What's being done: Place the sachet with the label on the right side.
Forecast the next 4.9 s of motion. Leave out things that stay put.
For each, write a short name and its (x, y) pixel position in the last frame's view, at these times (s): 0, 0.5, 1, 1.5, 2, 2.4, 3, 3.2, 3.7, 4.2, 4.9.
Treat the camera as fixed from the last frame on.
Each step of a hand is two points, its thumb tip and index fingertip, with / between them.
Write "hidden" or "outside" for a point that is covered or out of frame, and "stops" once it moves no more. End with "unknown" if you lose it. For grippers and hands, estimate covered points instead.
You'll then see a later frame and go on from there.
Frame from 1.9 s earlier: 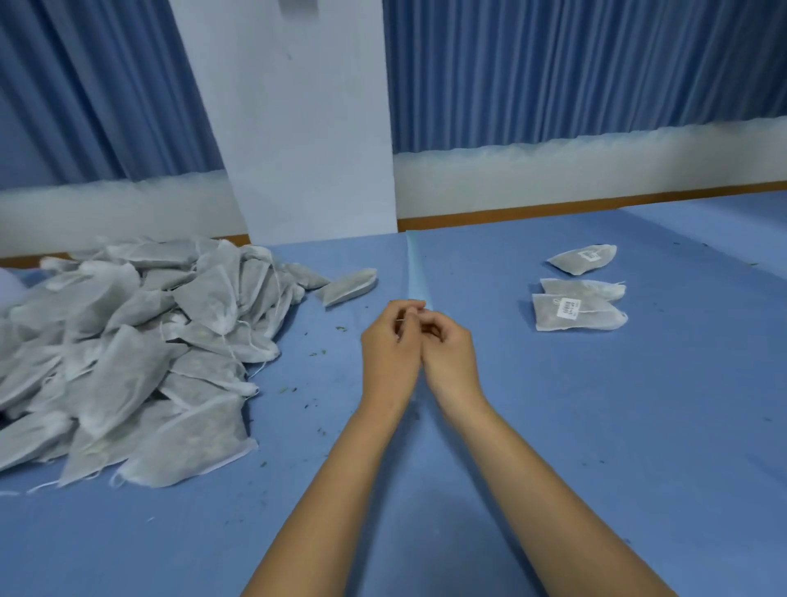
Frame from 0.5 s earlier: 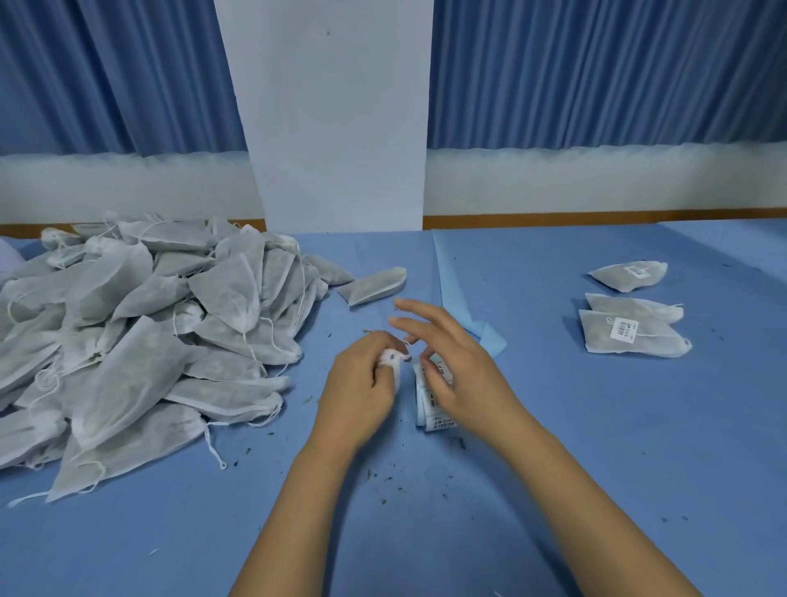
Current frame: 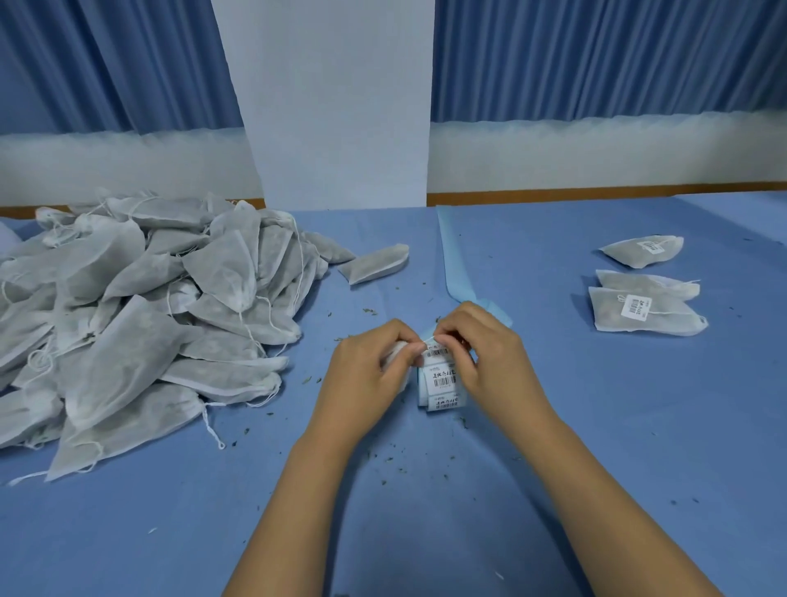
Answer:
white drawstring sachet: (397, 363) (376, 394) (395, 390) (381, 383) (389, 389) (387, 401) (366, 410) (362, 412) (350, 371) (381, 331) (403, 320)
left hand: (421, 340)/(422, 353) (376, 322)/(384, 335) (422, 365)/(433, 361) (407, 338)/(412, 337) (411, 336)/(417, 345) (412, 337)/(421, 353) (403, 334)/(412, 328) (405, 346)/(410, 344) (310, 304)/(336, 305) (395, 325)/(331, 271) (415, 346)/(414, 329)
right hand: (446, 330)/(442, 338) (463, 319)/(459, 325) (436, 325)/(432, 334) (429, 339)/(428, 343) (411, 338)/(420, 343) (425, 334)/(429, 333) (465, 315)/(461, 327) (471, 315)/(466, 323) (382, 363)/(385, 378) (401, 358)/(399, 356) (436, 384)/(451, 374)

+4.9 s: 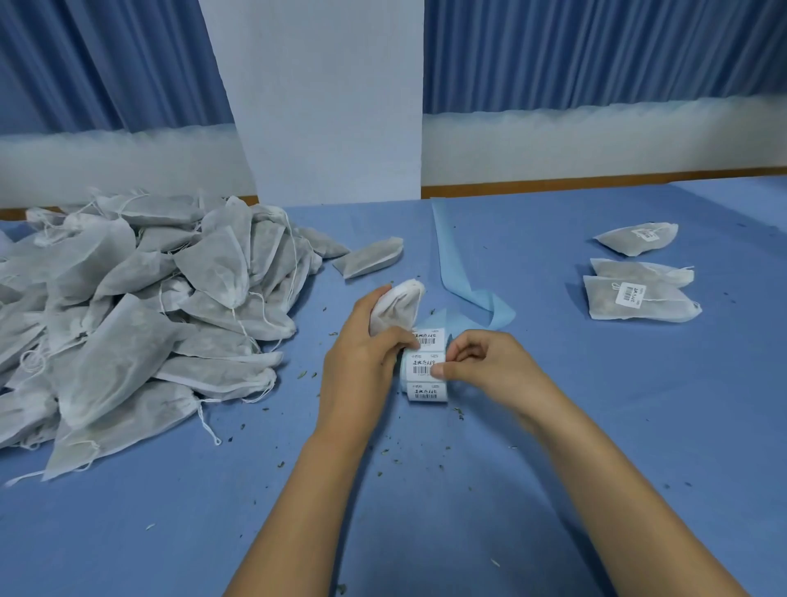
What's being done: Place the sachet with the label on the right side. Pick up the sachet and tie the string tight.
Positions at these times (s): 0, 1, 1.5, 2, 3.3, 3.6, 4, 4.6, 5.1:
white drawstring sachet: (396, 313) (321, 319) (380, 305) (360, 311) (411, 351) (404, 350) (537, 369) (658, 312) (658, 312)
white barcode label: (425, 338) (339, 299) (431, 333) (452, 308) (421, 350) (411, 341) (551, 355) (661, 316) (661, 316)
left hand: (408, 338)/(408, 321) (326, 307)/(335, 309) (416, 328)/(401, 303) (377, 317)/(384, 293) (424, 326)/(386, 266) (401, 313)/(361, 267) (561, 345)/(521, 317) (573, 284)/(561, 274) (361, 280)/(362, 266)
right hand: (430, 375)/(445, 365) (431, 355)/(450, 356) (438, 318)/(438, 345) (469, 307)/(472, 321) (418, 331)/(424, 334) (417, 347)/(422, 351) (567, 379)/(558, 377) (561, 314)/(545, 319) (473, 321)/(466, 332)

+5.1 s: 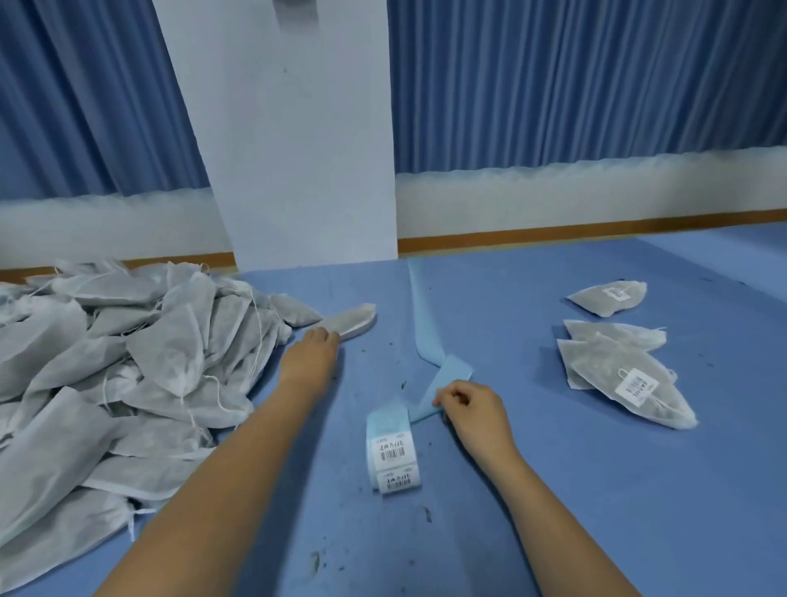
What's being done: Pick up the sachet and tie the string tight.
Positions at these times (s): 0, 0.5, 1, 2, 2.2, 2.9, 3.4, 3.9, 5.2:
white drawstring sachet: (346, 322) (355, 347) (348, 424) (293, 516) (308, 512) (320, 498) (331, 517) (328, 525) (300, 555)
left hand: (329, 353)/(331, 337) (342, 361)/(336, 338) (345, 433)/(364, 410) (359, 456)/(357, 476) (321, 428)/(336, 412) (347, 426)/(356, 432) (365, 430)/(367, 443) (356, 427)/(367, 449) (342, 460)/(363, 418)
right hand: (444, 397)/(436, 410) (445, 402)/(435, 415) (389, 434)/(363, 375) (430, 391)/(424, 395) (380, 426)/(376, 429) (372, 430)/(366, 439) (371, 427)/(370, 436) (357, 433)/(374, 432) (427, 392)/(419, 407)

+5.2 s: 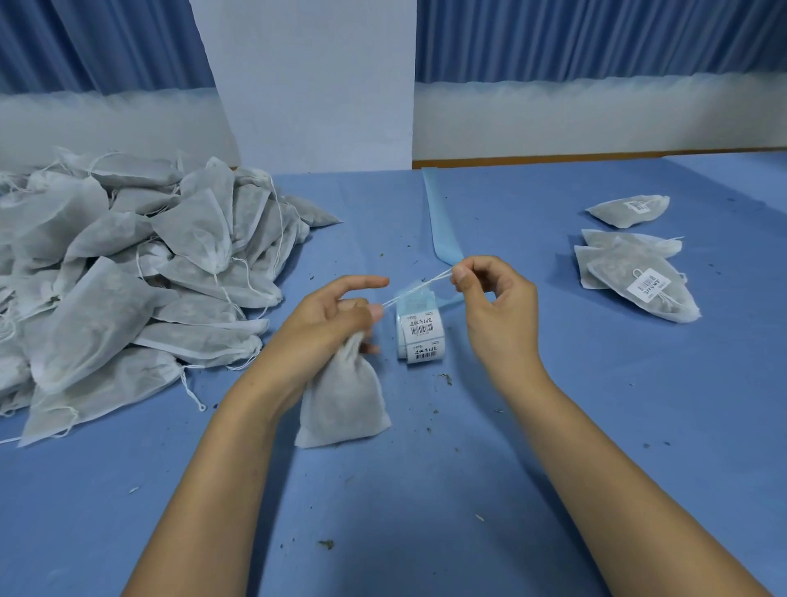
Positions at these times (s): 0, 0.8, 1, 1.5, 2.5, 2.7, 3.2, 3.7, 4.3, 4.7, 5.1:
white drawstring sachet: (343, 396) (362, 320) (372, 319) (351, 273) (382, 297) (363, 296) (358, 279) (356, 282) (355, 310) (350, 304) (363, 308)
roll of barcode labels with blue backing: (421, 329) (417, 328) (417, 328) (415, 327) (407, 338) (407, 338) (424, 342) stops
white barcode label: (422, 326) (420, 325) (420, 325) (419, 325) (409, 311) (393, 297) (405, 292) (430, 289) (446, 276) (376, 341) (404, 287)
left hand: (382, 319)/(398, 287) (362, 272)/(363, 284) (399, 305)/(366, 258) (343, 310)/(369, 318) (400, 321)/(397, 317) (376, 299)/(382, 301) (386, 284)/(383, 274) (388, 287)/(381, 263) (352, 274)/(356, 271) (345, 276)/(329, 279) (378, 293)/(351, 274)
right hand: (459, 268)/(454, 276) (377, 329)/(377, 336) (386, 326)/(382, 323) (410, 349)/(411, 329) (408, 335)/(404, 337) (411, 341)/(405, 340) (428, 272)/(424, 310) (448, 282)/(445, 305) (465, 265)/(461, 287) (386, 327)/(397, 344) (418, 290)/(425, 306)

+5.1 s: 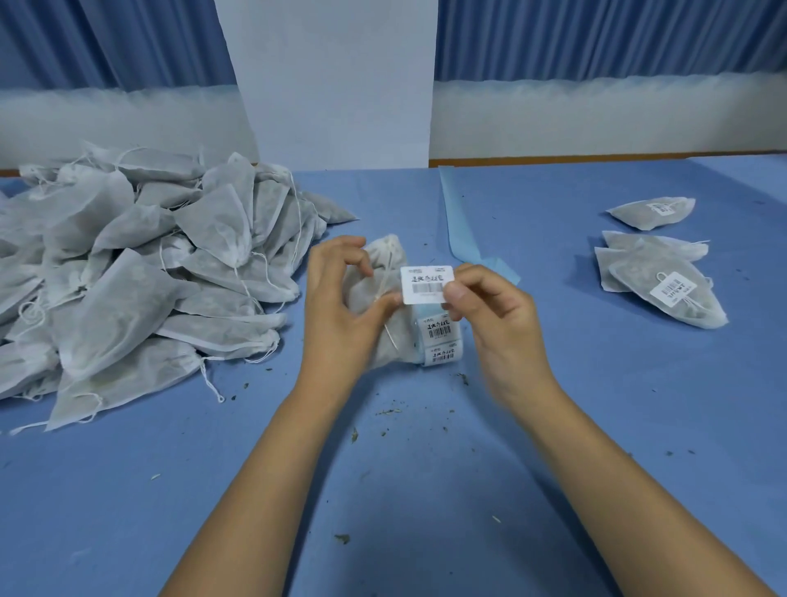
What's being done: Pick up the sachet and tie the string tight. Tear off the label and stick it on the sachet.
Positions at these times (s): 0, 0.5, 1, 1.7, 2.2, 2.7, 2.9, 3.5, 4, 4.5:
white drawstring sachet: (382, 305) (399, 300) (413, 313) (427, 299) (602, 300) (745, 254) stops
white drawstring sachet: (219, 336) (219, 336) (219, 336) (219, 336) (219, 336) (219, 336) (219, 336) (263, 342) (370, 289) (345, 317)
white barcode label: (427, 284) (408, 301) (422, 311) (432, 285) (640, 280) hidden hidden hidden hidden hidden
left hand: (398, 291)/(373, 271) (421, 307)/(397, 258) (410, 288)/(418, 251) (425, 278)/(387, 232) (603, 285)/(553, 269) (565, 274)/(560, 264) (385, 263)/(407, 264) (259, 333)/(274, 300) (387, 275)/(382, 260) (371, 290)/(381, 296)
right hand: (440, 288)/(447, 304) (420, 303)/(421, 314) (416, 303)/(451, 332) (439, 288)/(442, 291) (644, 300)/(633, 303) (538, 296)/(525, 300) (434, 288)/(418, 287) (304, 347)/(317, 321) (399, 290)/(382, 282) (456, 281)/(445, 288)

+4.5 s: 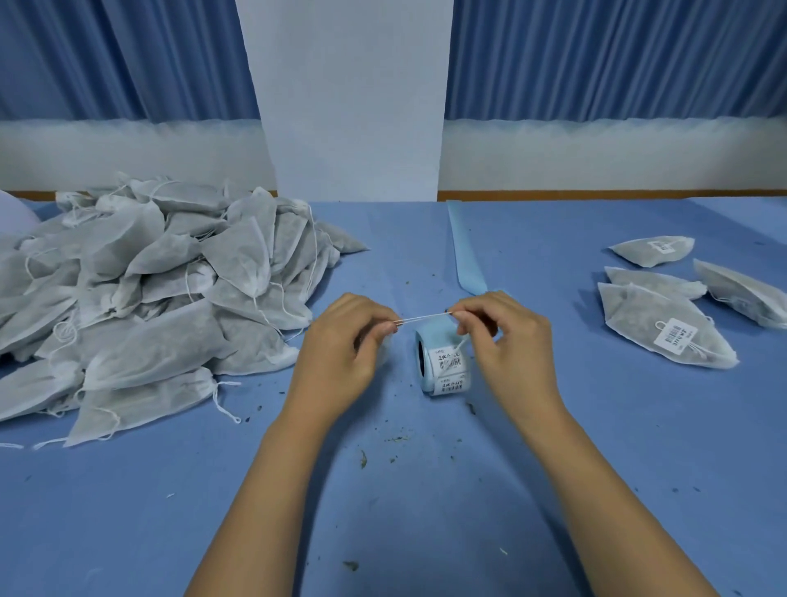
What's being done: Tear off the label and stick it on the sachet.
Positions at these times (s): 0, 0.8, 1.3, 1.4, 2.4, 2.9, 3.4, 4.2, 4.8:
white drawstring sachet: (360, 345) (369, 389) (383, 383) (381, 383) (379, 379) (384, 381) (384, 402) (359, 371) (377, 353)
left hand: (384, 320)/(394, 325) (403, 338)/(414, 325) (411, 334)/(416, 342) (401, 327)/(406, 334) (401, 329)/(414, 334) (406, 331)/(413, 340) (416, 333)/(424, 350) (375, 325)/(385, 327) (382, 316)/(360, 270)
right hand: (464, 313)/(454, 319) (425, 339)/(418, 347) (432, 330)/(426, 341) (424, 335)/(418, 346) (422, 338)/(419, 348) (416, 337)/(420, 351) (419, 336)/(426, 338) (463, 310)/(459, 323) (396, 358)/(397, 363)

